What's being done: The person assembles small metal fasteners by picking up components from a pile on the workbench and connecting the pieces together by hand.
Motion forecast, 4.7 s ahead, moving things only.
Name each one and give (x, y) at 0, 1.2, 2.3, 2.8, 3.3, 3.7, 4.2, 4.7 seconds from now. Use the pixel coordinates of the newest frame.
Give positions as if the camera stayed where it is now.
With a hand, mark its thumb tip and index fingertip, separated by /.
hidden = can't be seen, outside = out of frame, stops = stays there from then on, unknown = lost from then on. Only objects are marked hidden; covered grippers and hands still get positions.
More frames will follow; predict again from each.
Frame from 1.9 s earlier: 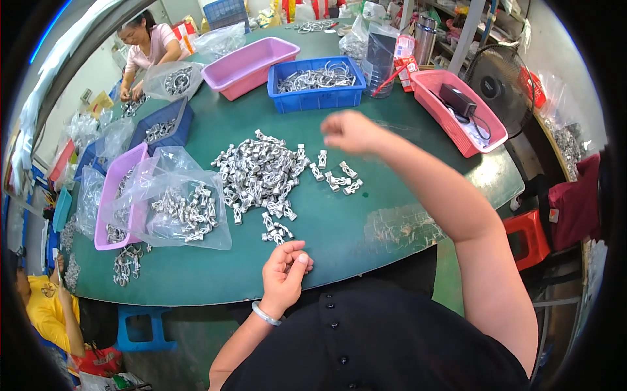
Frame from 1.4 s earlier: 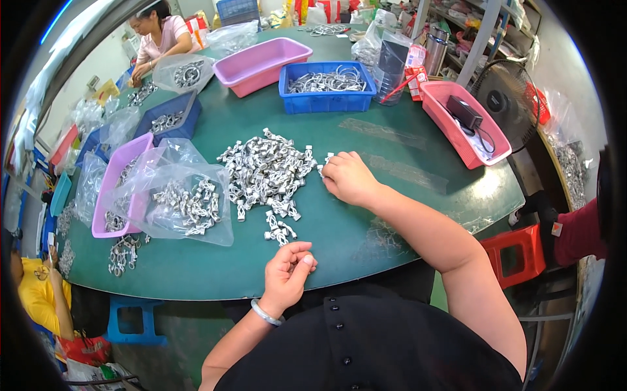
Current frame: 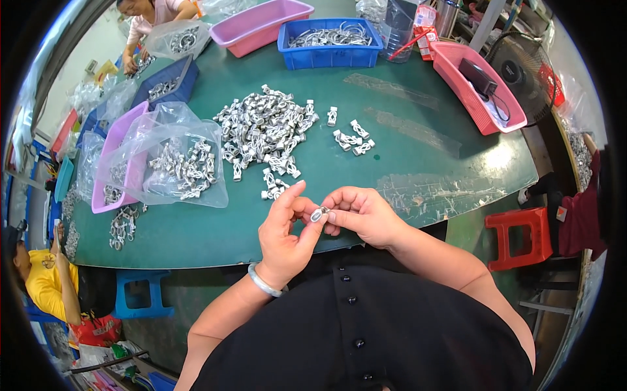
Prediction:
silver openwork metal fastener: (318, 214) (315, 206) (297, 230) (300, 226) (292, 207) (297, 219) (292, 215) hidden
silver openwork metal fastener: (351, 140) (351, 140) hidden (316, 176) (315, 196) (318, 203) stops
left hand: (320, 218)/(302, 182) (301, 202)/(309, 193) (297, 208)/(306, 203) (305, 197)/(311, 194) (305, 200)/(307, 192) (321, 212)/(316, 196) (315, 207)/(311, 193) (303, 201)/(310, 191)
right hand: (328, 212)/(323, 210) (329, 217)/(325, 207) (353, 145)/(353, 139) (331, 184)/(329, 176) (332, 203)/(327, 194) (326, 203)/(321, 200) (327, 205)/(324, 204) (327, 209)/(326, 209)

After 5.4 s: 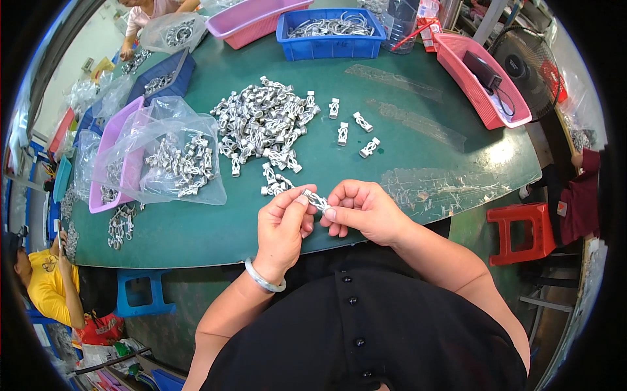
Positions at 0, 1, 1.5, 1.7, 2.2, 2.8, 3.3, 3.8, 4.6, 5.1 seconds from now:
silver openwork metal fastener: hidden hidden hidden hidden hidden (297, 210) (295, 217) (301, 229) (301, 229) hidden
silver openwork metal fastener: (316, 200) (333, 51) hidden hidden hidden hidden hidden hidden hidden hidden
silver openwork metal fastener: (334, 108) (334, 108) (334, 108) (335, 111) (320, 195) (318, 197) (319, 202) (316, 196) (314, 200) (312, 204)
left hand: (303, 197)/(313, 188) (309, 203)/(315, 194) (307, 206)/(312, 196) (308, 207)/(313, 197) (304, 195)/(312, 183) (308, 205)/(312, 185) (317, 211)/(316, 193) (300, 198)/(311, 198) (299, 203)/(306, 182) (307, 207)/(310, 183)
right hand: (330, 209)/(330, 210) (343, 56)/(342, 56) (345, 108)/(330, 101) (344, 111)/(342, 108) (327, 188)/(323, 188) (335, 198)/(328, 195) (331, 203)/(324, 200) (333, 207)/(327, 189) (331, 214)/(330, 203) (333, 217)/(329, 211)

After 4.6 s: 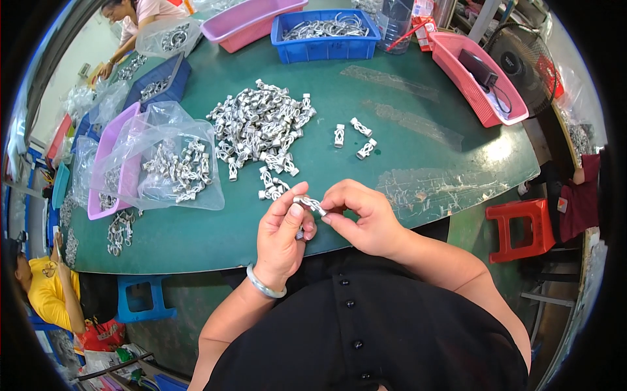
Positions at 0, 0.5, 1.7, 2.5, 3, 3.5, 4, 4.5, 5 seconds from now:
silver openwork metal fastener: (299, 233) hidden (305, 235) (299, 219) (298, 221) (298, 223) (300, 226) (302, 230) (303, 233)
silver openwork metal fastener: (366, 149) (366, 149) (333, 184) (318, 204) (319, 205) (320, 206) (314, 203) (314, 202) (303, 213)
left hand: (297, 207)/(303, 186) (305, 211)/(307, 186) (312, 206)/(317, 192) (323, 215)/(319, 192) (321, 215)/(315, 193) (324, 216)/(318, 197) (310, 206)/(311, 195) (301, 199)/(316, 201) (299, 206)/(312, 197)
right hand: (329, 217)/(328, 206) (331, 220)/(327, 214) (352, 183)/(348, 183) (333, 207)/(327, 199) (333, 209)/(329, 198) (333, 209)/(327, 197) (333, 212)/(327, 196) (332, 217)/(324, 199) (342, 195)/(335, 190)

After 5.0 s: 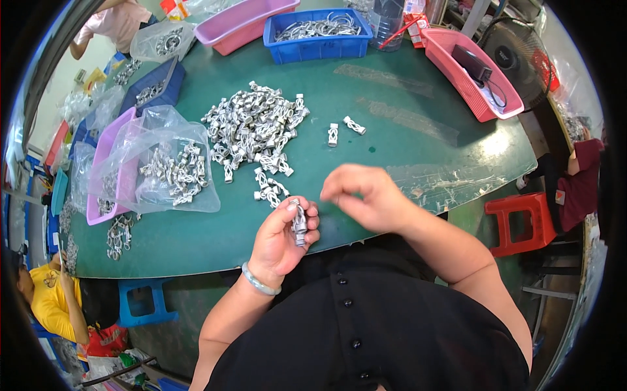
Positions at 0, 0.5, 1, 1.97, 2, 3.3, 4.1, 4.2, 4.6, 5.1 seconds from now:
silver openwork metal fastener: (333, 135) (335, 136) (325, 163) (311, 198) (311, 199) (302, 207) hidden hidden hidden hidden
silver openwork metal fastener: (354, 125) (354, 125) (354, 125) (354, 125) (354, 125) (354, 125) (353, 125) (348, 131) (317, 180) (308, 200)
left hand: (294, 205)/(307, 196) (297, 213)/(301, 196) (306, 205)/(307, 193) (306, 211)/(301, 196) (307, 211)/(302, 196) (298, 193)/(307, 204) (300, 209)/(302, 192) (303, 209)/(302, 193) (308, 201)/(311, 191) (309, 203)/(310, 189)
right hand: (336, 193)/(330, 188) (338, 145)/(336, 125) (332, 159)/(335, 150) (329, 202)/(324, 196) (328, 203)/(323, 197) (322, 215)/(311, 212) (363, 127)/(364, 125) (360, 130)/(358, 130) (336, 172)/(328, 177) (328, 194)/(317, 199)

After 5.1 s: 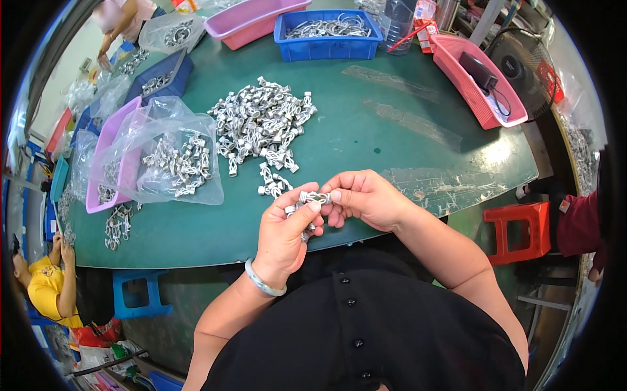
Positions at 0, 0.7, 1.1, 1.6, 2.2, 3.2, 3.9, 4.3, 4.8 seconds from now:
clear plastic bag of metal fasteners: (167, 154) (167, 154) (167, 154) (167, 154) (167, 154) (142, 142) stops
pile of silver metal fasteners: (261, 120) (261, 120) (261, 120) (261, 120) (261, 120) (262, 137) (310, 140) (308, 141) (316, 134)
left hand: (314, 201)/(314, 187) (323, 214)/(316, 195) (304, 200)/(308, 191) (292, 193)/(308, 197) (148, 160)/(159, 150) (106, 134)/(107, 136) (223, 178)/(226, 158) (253, 183)/(244, 158) (262, 213)/(263, 196)
right hand: (332, 193)/(322, 197) (332, 204)/(324, 192) (332, 214)/(325, 195) (328, 219)/(317, 202) (341, 204)/(335, 198) (219, 136)/(215, 123) (288, 161)/(272, 150) (314, 171)/(305, 163) (257, 171)/(246, 160)

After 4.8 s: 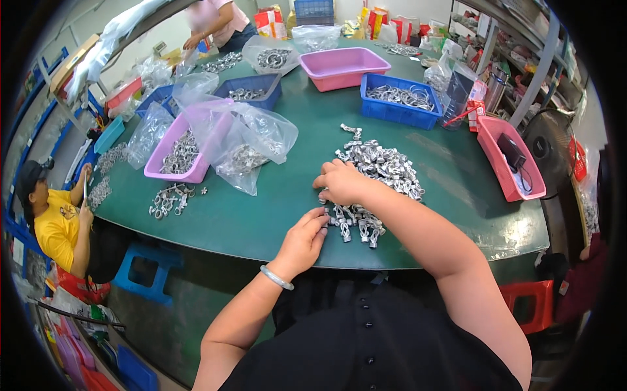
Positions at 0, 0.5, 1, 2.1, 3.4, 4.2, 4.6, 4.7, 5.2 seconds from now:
pile of silver metal fasteners: (377, 181) (374, 186) (376, 166) stops
silver openwork metal fastener: hidden hidden (323, 194) (325, 182) (336, 184) (337, 188) (333, 187) (332, 187) (304, 188)
left hand: (323, 230)/(328, 217) (317, 228)/(318, 216) (315, 209)/(314, 195) (330, 196)/(327, 176) (322, 180)/(331, 183) (334, 197)/(337, 182) (329, 190)/(336, 182) (329, 190)/(336, 182) (302, 174)/(309, 173)
right hand: (323, 198)/(316, 186) (336, 183)/(333, 176) (336, 180)/(332, 174) (366, 153)/(363, 148) (349, 189)/(338, 189) (348, 194)/(341, 186) (345, 197)/(339, 184) (345, 198)/(338, 184) (344, 206)/(342, 199)

